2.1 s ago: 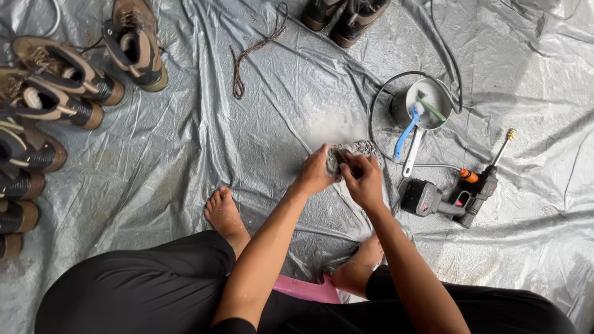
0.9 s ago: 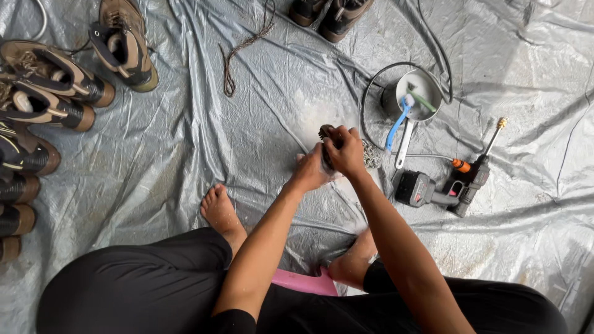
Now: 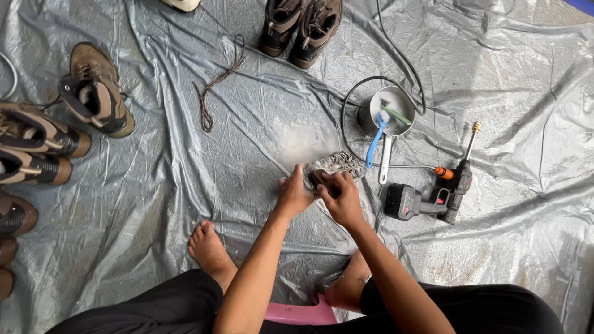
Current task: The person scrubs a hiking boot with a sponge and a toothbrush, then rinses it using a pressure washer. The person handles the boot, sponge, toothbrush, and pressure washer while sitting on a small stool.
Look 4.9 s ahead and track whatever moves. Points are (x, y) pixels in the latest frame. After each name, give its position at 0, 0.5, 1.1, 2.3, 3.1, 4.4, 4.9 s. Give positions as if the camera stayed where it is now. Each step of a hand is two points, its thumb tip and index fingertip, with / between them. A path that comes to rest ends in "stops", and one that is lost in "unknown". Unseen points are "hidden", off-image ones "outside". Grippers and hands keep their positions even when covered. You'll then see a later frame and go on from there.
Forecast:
soapy hiking boot: (332, 169) (336, 167) (317, 154) (323, 154) (315, 160) (311, 163) (301, 172)
dark wooden scrub brush: (325, 181) (390, 106) (346, 130) (291, 168) (322, 165) (327, 186) (321, 184)
left hand: (323, 190)/(306, 168) (328, 189)/(312, 160) (319, 183)/(298, 150) (313, 183)/(298, 163) (321, 190)/(294, 173) (303, 177)/(318, 181) (295, 184)/(308, 186)
right hand: (319, 188)/(326, 180) (386, 105)/(394, 103) (343, 132)/(345, 121) (285, 175)/(286, 164) (315, 167)/(319, 159) (328, 184)/(333, 174) (319, 176)/(328, 174)

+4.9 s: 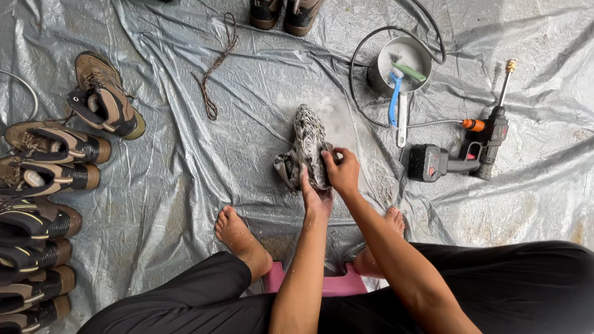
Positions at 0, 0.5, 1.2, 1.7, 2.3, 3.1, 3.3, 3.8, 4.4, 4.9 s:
soapy hiking boot: (307, 147) (306, 136) (315, 139) (312, 127) (306, 155) (320, 146) (314, 132) (322, 141) stops
dark wooden scrub brush: (330, 156) (329, 152) (336, 155) (353, 159) (330, 170) (344, 155) (328, 164) (339, 169) (336, 181) (338, 167)
left hand: (302, 159)/(318, 160) (298, 154)/(319, 147) (305, 156)/(327, 152) (302, 141)/(312, 139) (298, 161)/(316, 158) (311, 157)/(330, 157) (299, 156)/(333, 150) (312, 162)/(332, 157) (310, 160)/(334, 153) (311, 161)/(329, 155)
right hand: (327, 148)/(337, 145) (321, 150)/(332, 146) (324, 153)/(339, 146) (353, 149)/(363, 143) (321, 165)/(333, 158) (335, 147)/(351, 142) (319, 171)/(334, 163) (328, 167)/(343, 158) (323, 182)/(341, 172) (329, 162)/(345, 154)

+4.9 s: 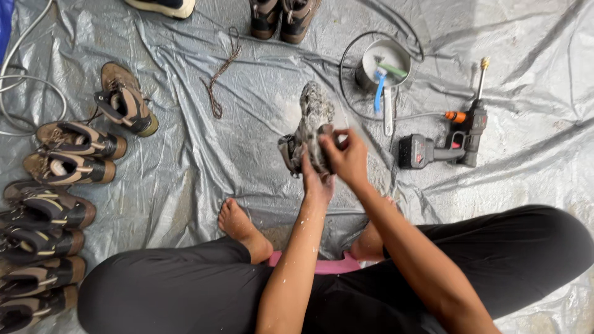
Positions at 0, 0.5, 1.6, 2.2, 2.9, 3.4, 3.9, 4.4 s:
dark wooden scrub brush: (328, 144) (336, 144) (339, 133) (335, 136) (326, 147) (325, 144) (333, 134) (332, 139)
left hand: (303, 140)/(320, 138) (304, 133)/(320, 134) (307, 129)/(321, 139) (306, 135)/(317, 135) (304, 124)/(315, 132) (301, 133)/(310, 140) (303, 136)/(315, 140) (303, 128)/(317, 139)
right hand: (319, 138)/(333, 134) (329, 134)/(342, 137) (328, 124)/(342, 127) (330, 124)/(342, 128) (321, 137)/(333, 141) (318, 134)/(329, 136) (327, 124)/(337, 127) (323, 130)/(335, 131)

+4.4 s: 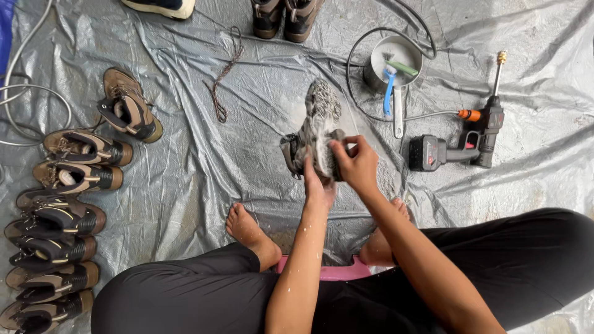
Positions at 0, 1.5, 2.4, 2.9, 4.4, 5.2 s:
soapy hiking boot: (318, 127) (322, 140) (310, 122) (307, 133) (312, 133) (319, 128)
dark wooden scrub brush: (338, 151) (398, 91) (331, 123) (316, 138) (320, 142) (282, 143)
left hand: (308, 142)/(323, 150) (296, 149)/(321, 158) (318, 148)/(282, 130) (316, 158)/(290, 140) (327, 161)/(296, 147) (323, 166)/(306, 151)
right hand: (329, 143)/(341, 143) (396, 77)/(402, 83) (333, 119)/(332, 111) (313, 142)/(317, 135) (318, 149)/(321, 140) (280, 151)/(279, 141)

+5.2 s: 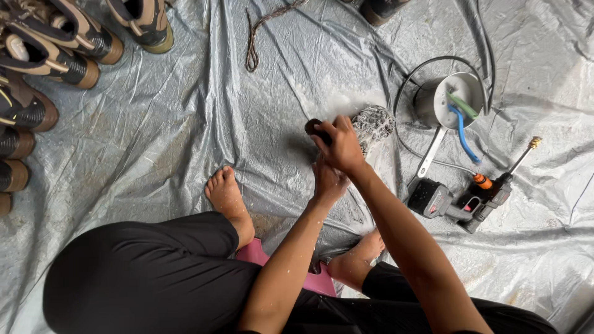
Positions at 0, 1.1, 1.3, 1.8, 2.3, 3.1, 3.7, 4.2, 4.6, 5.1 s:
dark wooden scrub brush: (319, 131) (360, 149) (322, 135) (351, 141) (371, 142) (373, 144) (351, 124) (336, 136) (352, 134) (362, 154)
left hand: (348, 173)/(336, 148) (355, 158)/(331, 135) (362, 171)/(355, 151) (361, 161)/(350, 139) (357, 162)/(335, 131) (356, 164)/(332, 136) (360, 168)/(338, 139) (347, 168)/(342, 145) (361, 164)/(345, 143) (357, 165)/(341, 140)
right hand: (314, 138)/(317, 128) (357, 157)/(358, 146) (318, 145)/(318, 135) (346, 148)/(348, 138) (365, 149)/(368, 139) (369, 146)/(373, 140) (346, 128)/(349, 119) (332, 145)/(333, 135) (347, 142)/(347, 132) (358, 161)/(359, 151)

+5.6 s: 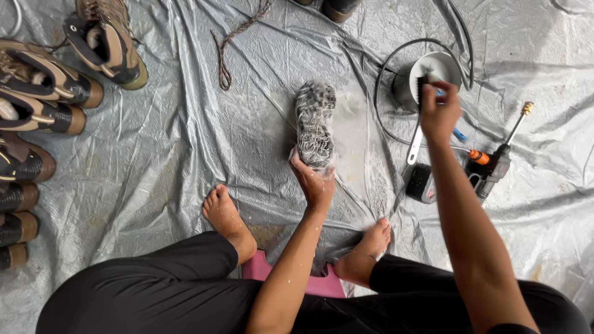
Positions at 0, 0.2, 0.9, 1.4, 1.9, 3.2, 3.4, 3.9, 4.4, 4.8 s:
soapy hiking boot: (316, 125) (318, 118) (332, 118) (328, 115) (333, 119) (325, 115) stops
dark wooden scrub brush: (424, 92) (431, 81) (369, 140) (347, 160) (370, 148) (353, 146) (368, 135) (350, 150) (355, 149) (360, 151)
left hand: (334, 168)/(300, 148) (344, 160)/(304, 139) (361, 160)/(343, 133) (351, 154)/(335, 138) (353, 172)/(345, 129) (341, 163)/(340, 123) (354, 169)/(344, 119) (339, 158)/(339, 122) (343, 153)/(341, 123) (340, 149)/(344, 123)
right hand: (428, 85)/(435, 82) (429, 79)/(438, 79) (365, 142)/(373, 135) (341, 167)/(347, 156) (373, 145)/(377, 140) (347, 146)/(359, 140) (362, 136)/(373, 131) (346, 151)/(358, 145) (347, 151)/(359, 145) (353, 151)/(365, 151)

